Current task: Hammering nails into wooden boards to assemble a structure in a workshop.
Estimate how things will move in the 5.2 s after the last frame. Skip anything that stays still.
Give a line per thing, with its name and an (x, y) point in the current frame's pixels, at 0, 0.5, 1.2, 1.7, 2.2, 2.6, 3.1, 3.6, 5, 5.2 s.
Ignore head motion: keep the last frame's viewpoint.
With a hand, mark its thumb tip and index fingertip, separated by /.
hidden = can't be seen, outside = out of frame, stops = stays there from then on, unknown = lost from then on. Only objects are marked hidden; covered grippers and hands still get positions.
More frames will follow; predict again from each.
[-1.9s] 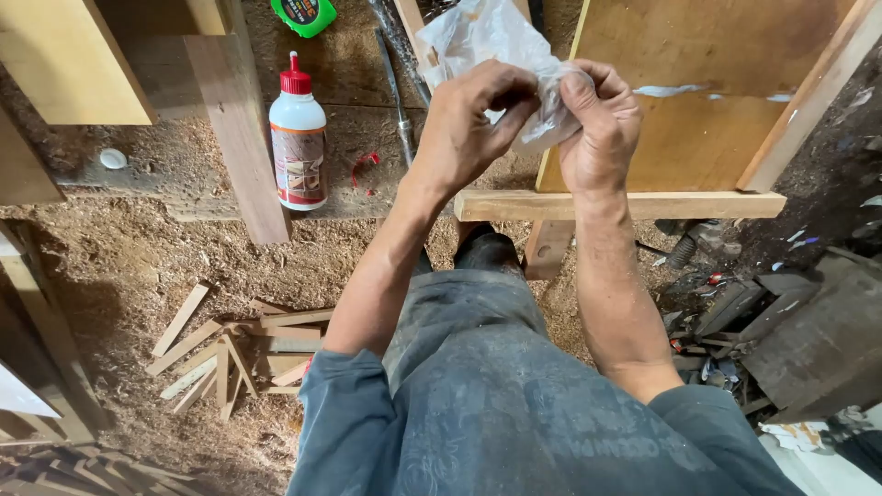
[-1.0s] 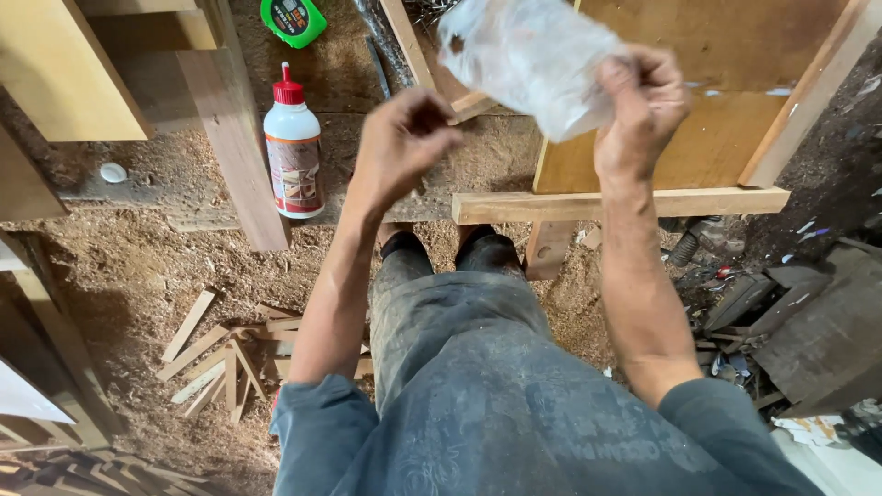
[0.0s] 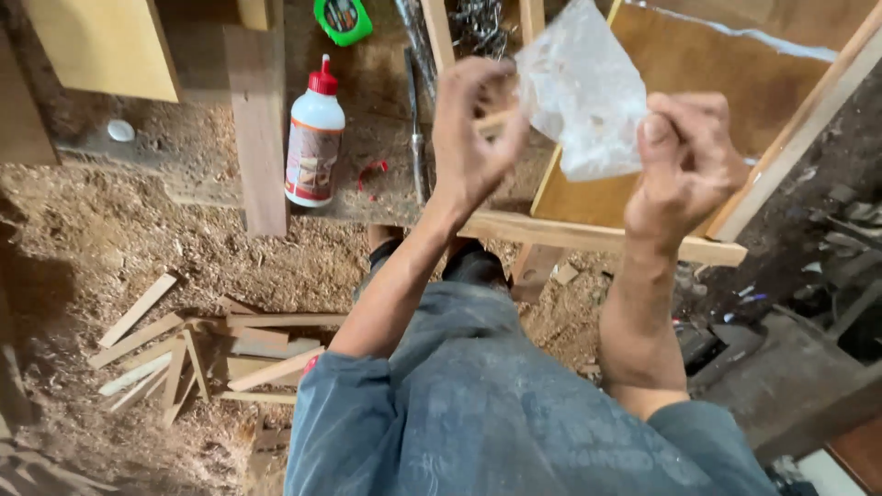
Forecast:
clear plastic bag: (582, 94) (530, 93) (505, 162) (536, 113) (548, 108) (543, 97) (605, 46) hidden hidden hidden
claw hammer with black handle: hidden hidden hidden hidden hidden hidden hidden hidden (522, 75) (537, 45)
left hand: (519, 107)/(503, 71) (504, 93)/(497, 73) (485, 159)/(474, 155) (491, 127)/(496, 128) (506, 124)/(519, 130) (480, 115)/(497, 104) (427, 16)/(426, 14) outside (423, 20)/outside (443, 49)/(451, 40)
right hand: (654, 117)/(653, 110) (595, 129)/(588, 96) (554, 177)/(555, 130) (619, 140)/(642, 135) (613, 123)/(625, 120) (632, 123)/(660, 107) (691, 48)/(693, 26) (544, 49)/(559, 30) (519, 4)/outside (514, 49)/(529, 54)

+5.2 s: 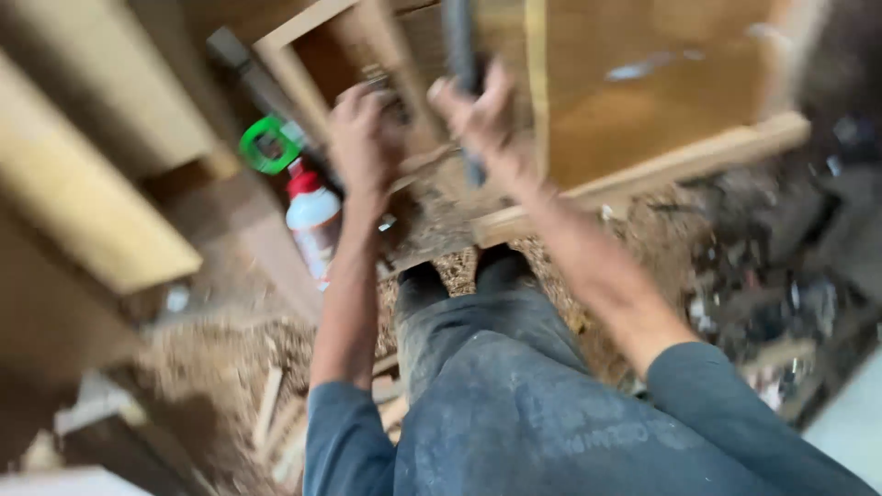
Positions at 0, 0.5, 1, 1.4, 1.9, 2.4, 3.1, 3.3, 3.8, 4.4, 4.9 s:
claw hammer with black handle: (464, 69) (554, 322) (709, 351) (776, 352) (876, 187) (871, 168) outside outside outside outside outside
left hand: (385, 109)/(387, 98) (386, 127)/(381, 119) (622, 157)/(619, 150) (666, 169)/(666, 164) (783, 96)/(756, 82) (806, 92)/(781, 81) (803, 130)/(807, 142) (794, 124)/(801, 146) (765, 109)/(770, 126) (789, 126)/(802, 132) (809, 25)/(783, 40)
right hand: (444, 84)/(462, 79) (555, 356)/(567, 337) (695, 367)/(700, 360) (766, 356)/(757, 343) (881, 192)/(859, 180) (865, 168)/(849, 176) outside outside outside outside outside

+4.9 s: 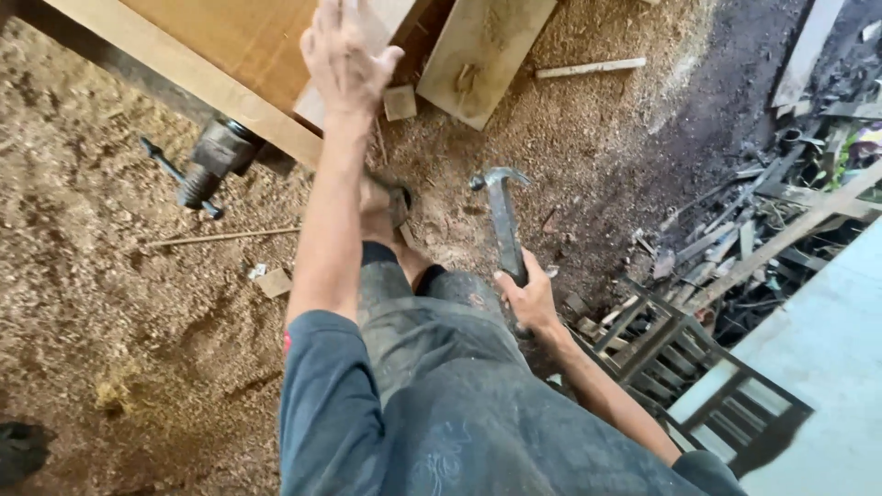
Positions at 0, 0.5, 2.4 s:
claw hammer with black handle: (506, 234) (530, 154) (606, 114)
left hand: (399, 49)/outside (381, 43)/outside outside
right hand: (498, 273)/(504, 256) (526, 198)/(534, 173) (606, 144)/(605, 134)

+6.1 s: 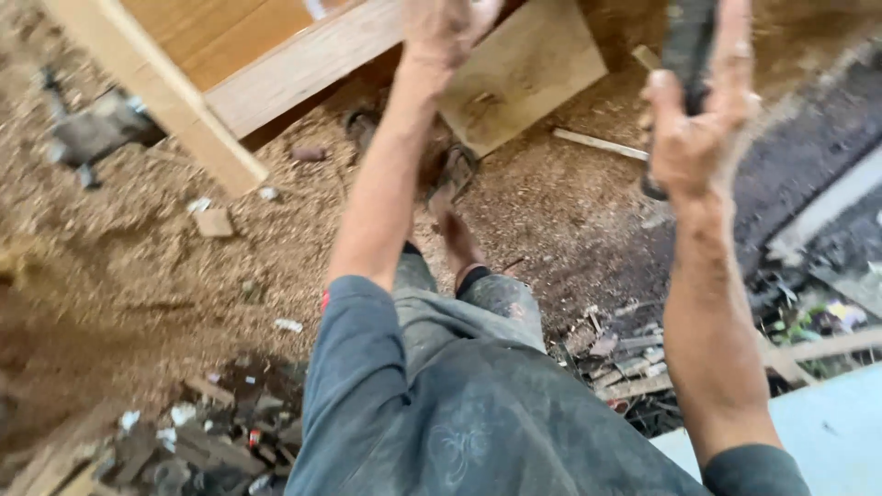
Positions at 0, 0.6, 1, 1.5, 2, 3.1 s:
claw hammer with black handle: (686, 55) (755, 24) outside (657, 8) outside (640, 15)
right hand: (673, 72)/outside (696, 49)/(765, 20) (785, 34)/(837, 7) (632, 74)/(656, 58) (667, 21)/(689, 8) (619, 54)/(637, 36)

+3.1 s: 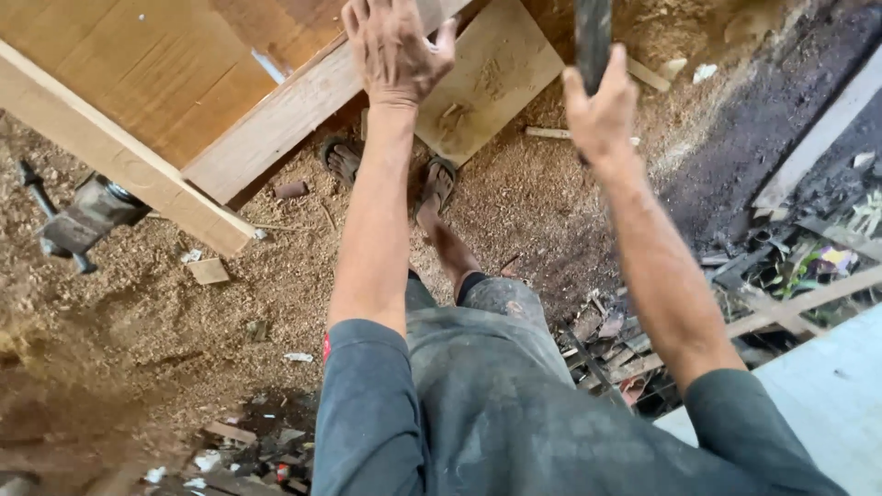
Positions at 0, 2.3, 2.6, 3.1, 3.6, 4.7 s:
claw hammer with black handle: (593, 39) (617, 100) (597, 107) (755, 134) (564, 88) (547, 173)
right hand: (579, 76)/(593, 57) (598, 137)/(658, 87) (574, 143)/(626, 104) (621, 162)/(625, 142) (537, 157)/(547, 150) (507, 215)/(509, 234)

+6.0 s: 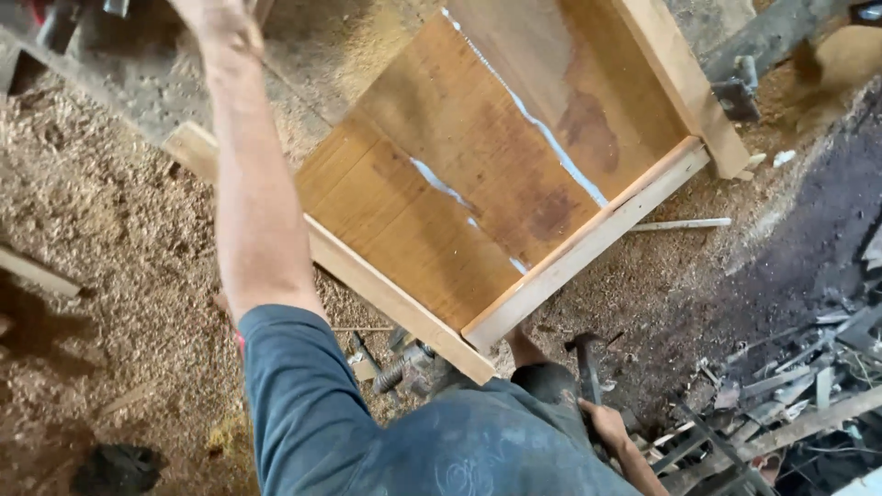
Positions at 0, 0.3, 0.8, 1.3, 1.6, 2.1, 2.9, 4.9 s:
claw hammer with black handle: (591, 386) (582, 370) (618, 388) (634, 399) (642, 366) (698, 323) (694, 301) (640, 363)
small bunch of nails: hidden (433, 122) (476, 170) hidden hidden hidden hidden hidden
right hand: (581, 397)/(586, 413) (577, 390)/(582, 400) (611, 405)/(612, 415) (623, 410)/(629, 421) (644, 400)/(647, 396) (692, 350)/(727, 341) (679, 336)/(683, 327) (638, 402)/(636, 399)

